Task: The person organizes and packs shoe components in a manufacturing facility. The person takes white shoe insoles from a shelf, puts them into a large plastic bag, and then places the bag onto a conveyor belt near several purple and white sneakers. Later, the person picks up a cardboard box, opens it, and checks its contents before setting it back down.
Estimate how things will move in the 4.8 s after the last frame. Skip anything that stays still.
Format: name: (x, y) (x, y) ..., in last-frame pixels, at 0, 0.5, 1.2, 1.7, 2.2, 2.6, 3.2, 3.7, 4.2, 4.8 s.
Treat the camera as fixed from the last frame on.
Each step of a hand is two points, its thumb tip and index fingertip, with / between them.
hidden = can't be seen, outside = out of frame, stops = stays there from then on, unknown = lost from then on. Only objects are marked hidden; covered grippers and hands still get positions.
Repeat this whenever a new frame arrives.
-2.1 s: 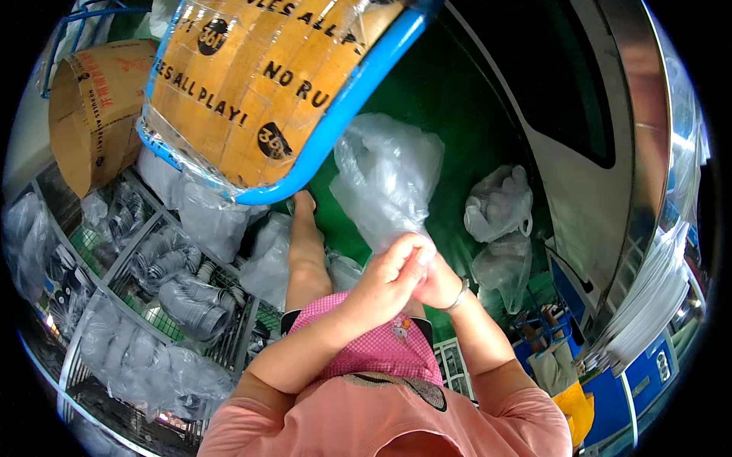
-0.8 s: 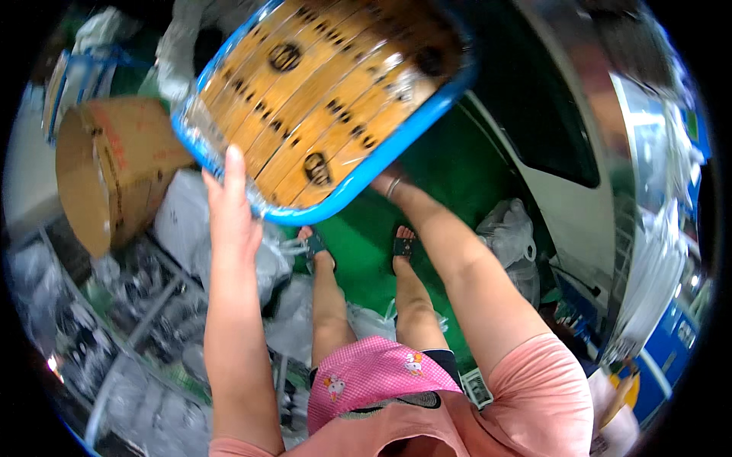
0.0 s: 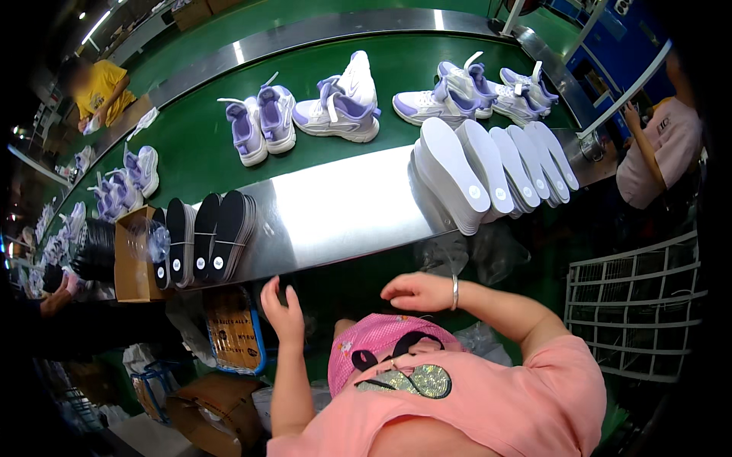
white and purple sneaker: (245, 130) (245, 122) (248, 123) (248, 124) (247, 122) (254, 120) (274, 127) (307, 119) (304, 126) (301, 125)
white and purple sneaker: (277, 118) (279, 117) (282, 115) (282, 117) (281, 118) (288, 115) (306, 113) (342, 102) stops
white and purple sneaker: (335, 118) (335, 118) (335, 118) (335, 118) (362, 123) (418, 90) (409, 87) stops
white and purple sneaker: (356, 80) (352, 71) (369, 74) (347, 80) (379, 95) (438, 76) (436, 83) stops
white insole: (454, 163) (454, 163) hidden hidden hidden hidden (457, 157) (465, 147) (341, 119) (311, 121)
left hand: (291, 291)/(276, 279) (274, 148)/(264, 127) (282, 144)/(273, 142) (280, 144)/(271, 142) (278, 142)/(266, 141) (291, 138)/(278, 138) (314, 129)/(299, 130) (315, 121)/(310, 126) (294, 111)/(297, 115) (293, 107)/(294, 116)
right hand: (397, 303)/(386, 297) (353, 92)/(356, 81) (372, 73)/(372, 63) (360, 105)/(363, 98) (387, 119)/(385, 119) (436, 93)/(442, 90) (447, 164)/(457, 157) (452, 163)/(466, 151) (334, 130)/(336, 132) (328, 129)/(329, 127)

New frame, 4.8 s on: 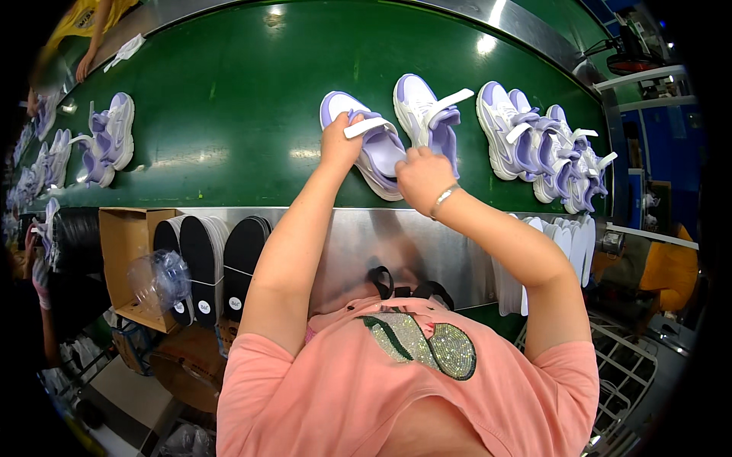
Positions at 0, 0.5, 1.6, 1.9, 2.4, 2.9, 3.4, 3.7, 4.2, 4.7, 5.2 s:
white and purple sneaker: (365, 145) (362, 147) (309, 144) (303, 143) stops
white and purple sneaker: (427, 123) (427, 123) (427, 123) (420, 133) (413, 148) (404, 150) (401, 149) (398, 149) (402, 149) (342, 112) (331, 107)
white and purple sneaker: (503, 130) (503, 130) (503, 130) (503, 130) (503, 130) (503, 130) (503, 130) (503, 130) (503, 130) (494, 129) (465, 148)
white and purple sneaker: (528, 129) (528, 129) (528, 129) (528, 129) (528, 129) (528, 129) (528, 129) (528, 129) (528, 129) (526, 131) (503, 145)
white insole: hidden hidden (569, 271) (556, 267) (528, 231) (452, 171) hidden hidden hidden hidden hidden
left hand: (362, 116)/(356, 125) (359, 123)/(357, 127) (267, 108)/(254, 91) (426, 120)/(410, 72) (423, 121)/(416, 124) (406, 117)/(400, 125) (409, 121)/(401, 125) (408, 122)/(400, 122) (410, 121)/(399, 123) (352, 71)/(348, 46) (478, 126)/(470, 118)
right hand: (407, 181)/(409, 174) (386, 176)/(386, 170) (509, 216)/(514, 197) (545, 279)/(559, 276) (511, 229)/(507, 235) (458, 204)/(466, 195) (422, 175)/(422, 174) (412, 170)/(413, 166) (435, 201)/(429, 191) (510, 173)/(517, 161) (509, 213)/(521, 193)

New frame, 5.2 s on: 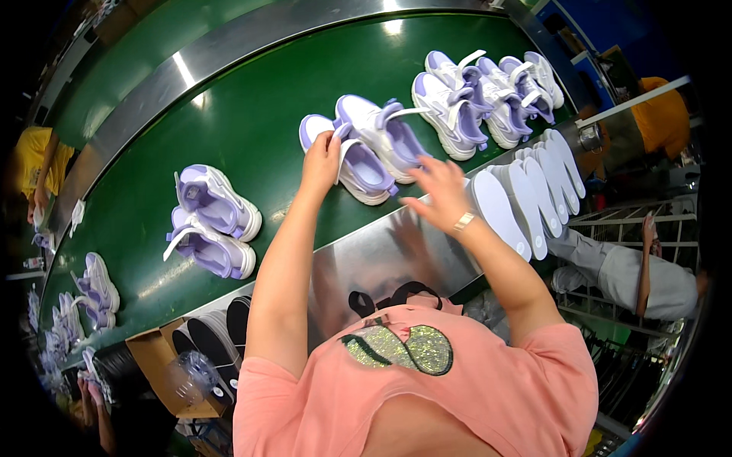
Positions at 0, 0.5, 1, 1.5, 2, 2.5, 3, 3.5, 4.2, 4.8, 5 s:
white and purple sneaker: (348, 160) (346, 160) (344, 165) (346, 167) (343, 166) (344, 165) (345, 167) (286, 174) stops
white insole: (501, 214) (502, 205) (414, 175) (371, 171) hidden hidden hidden hidden hidden hidden hidden
white insole: hidden hidden hidden hidden hidden hidden hidden (553, 176) (539, 139) (519, 156) (444, 172)
left hand: (337, 138)/(333, 134) (334, 137)/(329, 132) (336, 143)/(332, 145) (335, 144)/(329, 146) (334, 148)/(331, 151) (333, 148)/(331, 150) (332, 148)/(326, 149) (330, 126)/(310, 104) (366, 125)/(350, 116) (369, 119)/(357, 116) (370, 125)/(358, 126)
right hand: (409, 199)/(413, 172) (497, 226)/(508, 210) (385, 187)/(383, 182) (402, 192)/(403, 180) (370, 185)/(369, 183) (362, 180)/(357, 171) (383, 201)/(375, 192) (537, 184)/(543, 174) (542, 163)/(550, 157) (526, 167)/(520, 167) (430, 168)/(431, 171)

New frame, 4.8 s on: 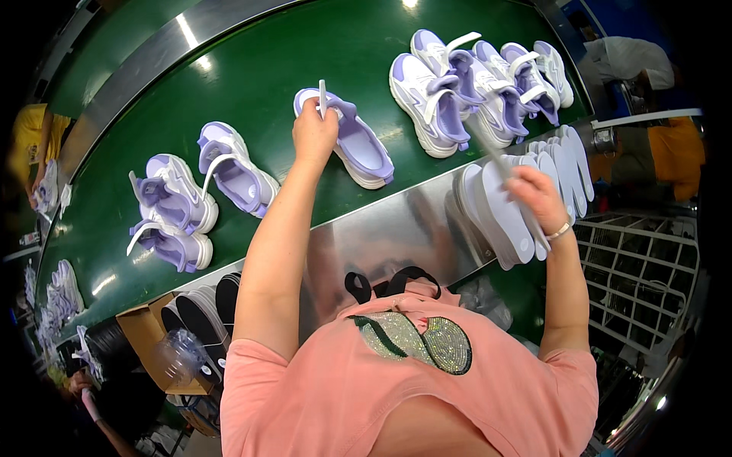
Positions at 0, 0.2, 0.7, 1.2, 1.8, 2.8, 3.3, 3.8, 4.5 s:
white and purple sneaker: (345, 138) (341, 141) (340, 147) (337, 147) (342, 147) (307, 145) (284, 141) stops
white and purple sneaker: (428, 105) (428, 105) (428, 105) (428, 105) (428, 105) (428, 105) (431, 107) (382, 125) (380, 125)
white insole: (503, 169) (408, 177) (374, 153) (362, 150) hidden hidden hidden hidden hidden
white insole: (507, 214) (507, 214) (507, 214) (507, 214) (507, 214) (507, 214) (529, 199) (456, 135) (432, 119)
left hand: (331, 108)/(321, 103) (331, 116)/(322, 115) (330, 126)/(319, 124) (330, 127)/(319, 125) (330, 128)/(320, 123) (273, 125)/(269, 113) (449, 87)/(438, 76) (391, 127)/(363, 119) (381, 127)/(363, 112)
right hand: (510, 185)/(502, 182) (391, 171)/(395, 173) (407, 173)/(407, 159) (388, 166)/(390, 161) (374, 169)/(369, 163) (407, 189)/(395, 160) (522, 220)/(536, 208) (470, 167)/(473, 157) (456, 144)/(459, 140)

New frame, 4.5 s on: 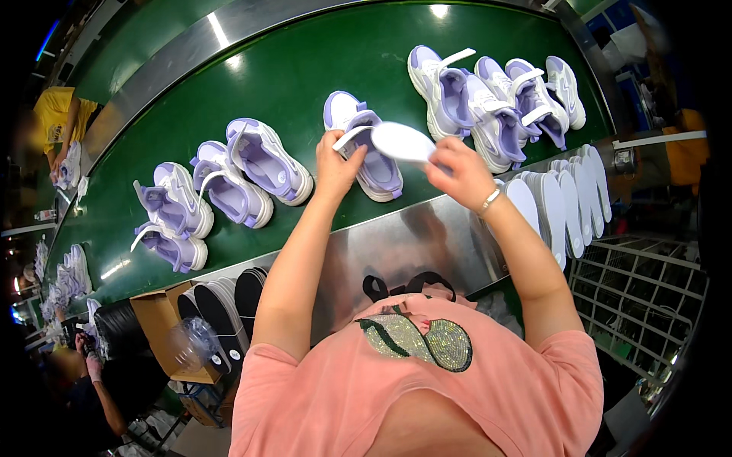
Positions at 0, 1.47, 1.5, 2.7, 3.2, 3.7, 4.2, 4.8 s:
white and purple sneaker: (364, 146) (365, 156) (365, 155) (322, 147) stops
white and purple sneaker: (440, 93) (440, 93) (440, 93) (440, 93) (433, 100) (405, 124) (402, 138) (402, 139)
white insole: hidden hidden hidden (577, 207) (572, 208) (508, 167) (427, 140) hidden
left hand: (362, 149)/(346, 134) (366, 149)/(357, 132) (366, 149)/(357, 132) (290, 126)/(271, 114) (439, 140)/(443, 129) (428, 112)/(408, 89) (405, 110)/(397, 110) (406, 110)/(395, 111)
right hand: (431, 171)/(436, 166) (381, 177)/(376, 171) (380, 176)/(374, 170) (492, 185)/(490, 165) (565, 228)/(578, 220) (493, 168)/(492, 174) (434, 156)/(433, 149) (427, 157)/(425, 156)

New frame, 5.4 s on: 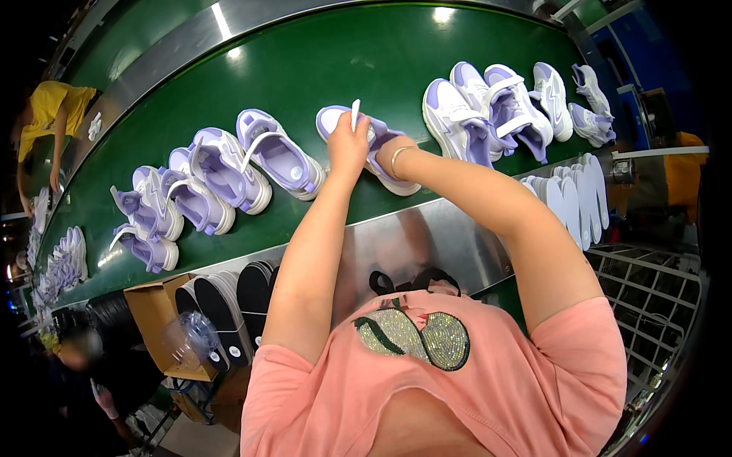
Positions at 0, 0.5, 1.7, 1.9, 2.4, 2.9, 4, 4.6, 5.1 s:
white and purple sneaker: (367, 150) (367, 150) (326, 136) stops
white and purple sneaker: (456, 126) (456, 126) (422, 142) (411, 144) (409, 142) (409, 146) (409, 146) (416, 148) (426, 134)
white insole: hidden (534, 207) (471, 174) (474, 175) (442, 165) hidden hidden hidden hidden
left hand: (366, 118)/(357, 117) (364, 119)/(356, 112) (423, 104)/(417, 95) (416, 116)/(409, 110) (405, 114)/(401, 115) (405, 116)/(399, 115) (405, 115)/(402, 119) (395, 111)/(403, 116) (409, 98)/(392, 79)
right hand: (392, 167)/(390, 163) (402, 193)/(386, 172) (497, 201)/(504, 200) (505, 194)/(512, 193) (429, 164)/(427, 157) (430, 167)/(428, 165) (448, 191)/(444, 186) (419, 128)/(406, 118) (464, 111)/(462, 111)

